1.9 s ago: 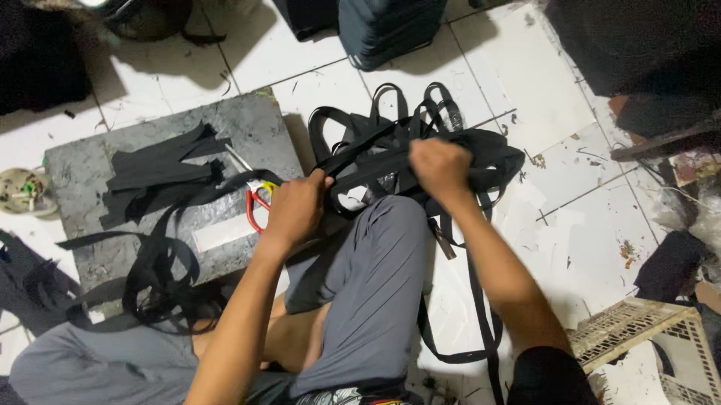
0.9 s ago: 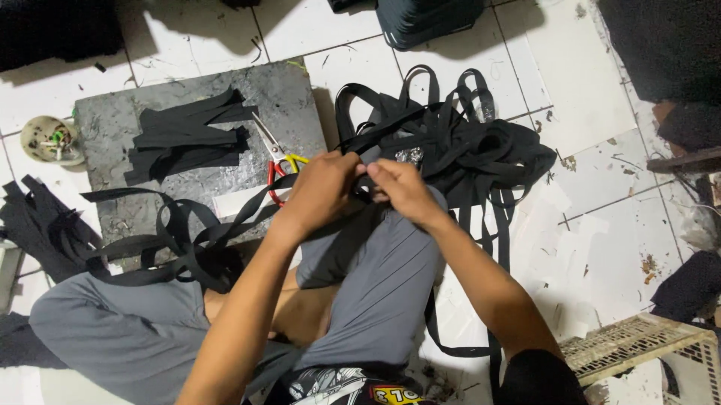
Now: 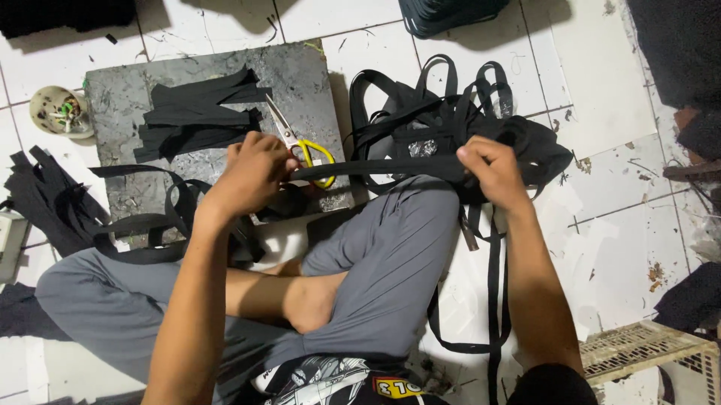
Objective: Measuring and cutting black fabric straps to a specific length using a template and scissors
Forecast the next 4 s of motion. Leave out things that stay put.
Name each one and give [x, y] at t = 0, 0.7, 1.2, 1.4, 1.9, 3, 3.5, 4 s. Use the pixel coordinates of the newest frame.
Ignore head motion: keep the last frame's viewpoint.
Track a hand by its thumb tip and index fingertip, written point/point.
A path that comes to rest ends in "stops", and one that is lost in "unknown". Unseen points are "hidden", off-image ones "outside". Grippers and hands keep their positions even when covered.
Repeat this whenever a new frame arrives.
long black fabric strap: [381, 168] [364, 168] [335, 149] [332, 158] [346, 186] [338, 162] [392, 155] [377, 173]
left hand: [293, 166]/[283, 176] [297, 168]/[297, 179] [162, 158]/[154, 177] [181, 181]/[173, 198] [257, 197]/[243, 173] [247, 171]/[246, 155] [292, 164]/[291, 174] [269, 179]/[265, 195]
right hand: [459, 151]/[466, 174] [430, 145]/[431, 155] [495, 107]/[495, 110] [463, 109]/[469, 119] [380, 171]/[385, 180] [417, 145]/[422, 153] [486, 117]/[497, 136] [472, 121]/[480, 119]

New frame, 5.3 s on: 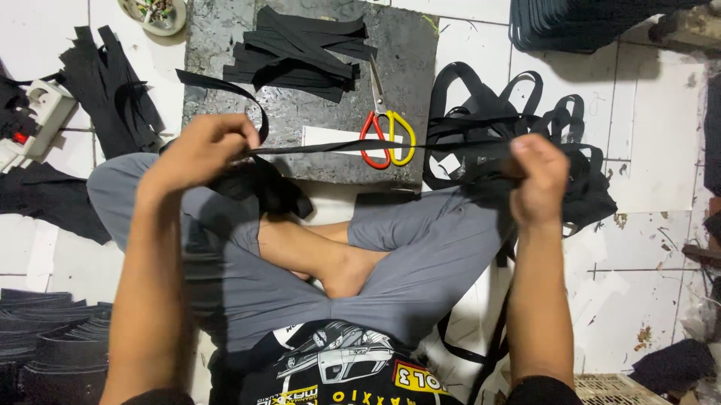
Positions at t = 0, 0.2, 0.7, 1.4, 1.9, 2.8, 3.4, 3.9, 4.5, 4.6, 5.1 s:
long black fabric strap: [411, 145] [416, 138] [419, 135] [373, 171] [408, 171] [454, 167] [398, 178] [411, 182] [425, 166] stops
left hand: [238, 145]/[253, 152] [192, 127]/[210, 133] [228, 157]/[243, 137] [296, 160]/[302, 166] [305, 146]/[311, 143] [294, 143]/[282, 154] [393, 176]/[384, 190] [338, 167]/[327, 179] [278, 144]/[256, 171] [266, 137]/[248, 165] [271, 144]/[255, 154]
right hand: [516, 143]/[511, 146] [599, 140]/[598, 154] [593, 152]/[586, 170] [448, 161]/[446, 170] [448, 172]/[447, 183] [628, 166]/[620, 171] [412, 179]/[390, 174] [485, 170]/[496, 200] [575, 151]/[577, 187] [597, 152]/[596, 187] [597, 154]/[594, 182]

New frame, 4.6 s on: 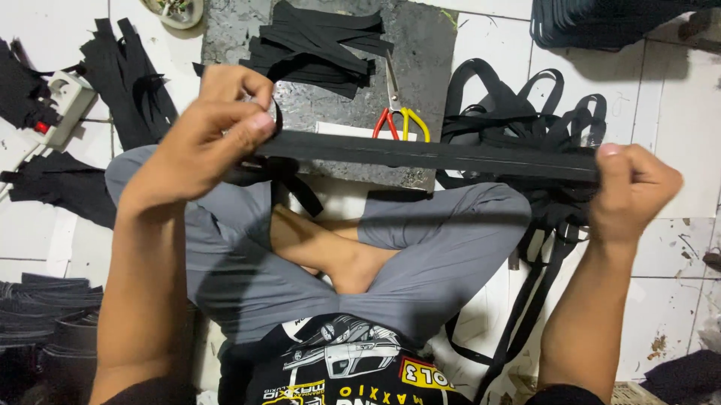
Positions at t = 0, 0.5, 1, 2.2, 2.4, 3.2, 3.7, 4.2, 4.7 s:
long black fabric strap: [434, 158] [435, 158] [433, 169] [427, 144] [421, 124] [377, 178] [376, 133] [402, 173] [413, 144]
left hand: [272, 128]/[253, 156] [278, 137]/[261, 146] [337, 166]/[337, 166] [185, 133]/[202, 126] [123, 106]/[139, 94] [370, 166]/[385, 164] [177, 96]/[166, 146] [365, 159]/[379, 135] [290, 130]/[279, 145]
right hand: [611, 150]/[608, 187] [610, 153]/[606, 182] [535, 146]/[546, 147] [671, 167]/[655, 183] [686, 174]/[665, 187] [380, 170]/[378, 183] [576, 136]/[573, 147] [431, 167]/[430, 172] [545, 146]/[543, 152]

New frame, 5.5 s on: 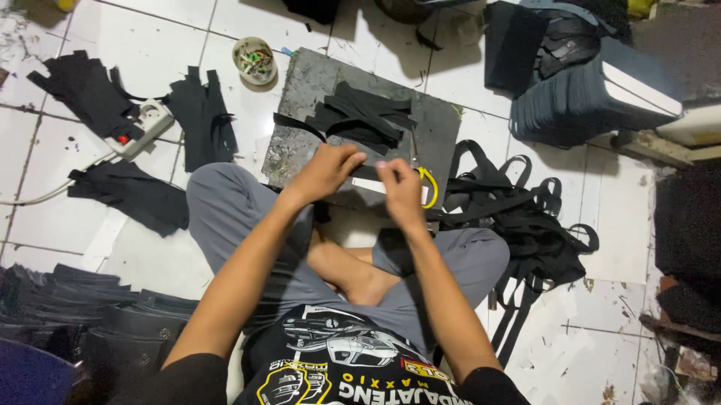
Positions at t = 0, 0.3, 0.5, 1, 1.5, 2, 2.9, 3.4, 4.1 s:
long black fabric strap: [370, 171] [404, 173] [428, 173] [453, 166] [440, 161] [437, 194] [409, 141] [417, 166] [496, 203]
left hand: [363, 157]/[352, 171] [350, 161]/[342, 172] [350, 153]/[336, 176] [325, 110]/[322, 138] [318, 110]/[296, 116] [380, 150]/[390, 142] [260, 53]/[236, 90] [251, 96]/[239, 114] [323, 126]/[304, 139]
right hand: [381, 167]/[379, 173] [459, 164]/[458, 175] [517, 162]/[515, 176] [606, 177]/[603, 190] [589, 185]/[586, 196] [463, 188]/[461, 199] [586, 188]/[580, 200] [591, 201]/[585, 209] [696, 255]/[686, 263]

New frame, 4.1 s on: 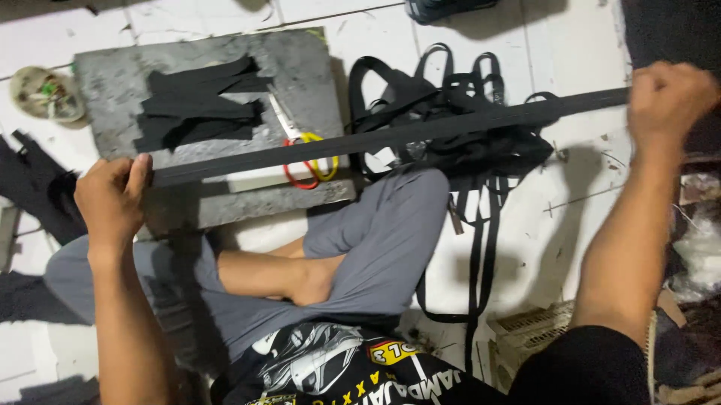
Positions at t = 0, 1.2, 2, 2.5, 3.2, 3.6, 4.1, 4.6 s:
long black fabric strap: [389, 137] [380, 145] [360, 146] [337, 146] [326, 146] [327, 151] [321, 151] [318, 155]
red and yellow scissors: [296, 141] [296, 141] [296, 141] [296, 141] [329, 206] [335, 214] [333, 207] [334, 214]
left hand: [143, 159]/[132, 185] [287, 160]/[281, 166] [265, 172]/[266, 167] [248, 177]/[254, 161] [245, 175]/[244, 165] [240, 180]/[235, 168] [255, 185]/[240, 162] [305, 191]/[287, 156]
right hand: [648, 73]/[640, 87] [472, 103]/[484, 118] [298, 190]/[296, 188] [297, 174]/[297, 166] [329, 239]/[334, 204] [326, 212]/[326, 221] [322, 210]/[326, 212] [326, 218]/[328, 222]

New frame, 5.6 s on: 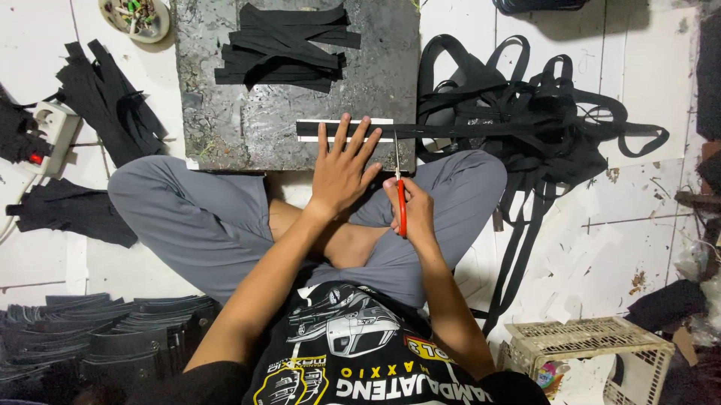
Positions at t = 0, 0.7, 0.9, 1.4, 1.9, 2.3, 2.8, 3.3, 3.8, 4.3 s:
long black fabric strap: [406, 130] [405, 131] [405, 131] [407, 132] [406, 132] [406, 131] [407, 131] [396, 128] [364, 128] [362, 129]
red and yellow scissors: [399, 183] [399, 183] [399, 183] [401, 183] [398, 181] [399, 180] [399, 180] [385, 186] [346, 177] [344, 172]
left hand: [381, 163]/[381, 129] [382, 165]/[379, 128] [383, 164]/[379, 128] [383, 165]/[380, 129] [382, 165]/[380, 129] [383, 165]/[380, 129] [381, 165]/[379, 129] [366, 141]/[360, 113] [326, 129]/[325, 137] [323, 129]/[323, 136]
right hand: [388, 186]/[390, 185] [388, 185]/[389, 184] [388, 185]/[388, 184] [389, 185]/[389, 183] [387, 185]/[388, 184] [387, 184]/[389, 185] [386, 183]/[387, 184] [375, 191]/[375, 186] [338, 180]/[334, 178] [335, 172]/[334, 187]

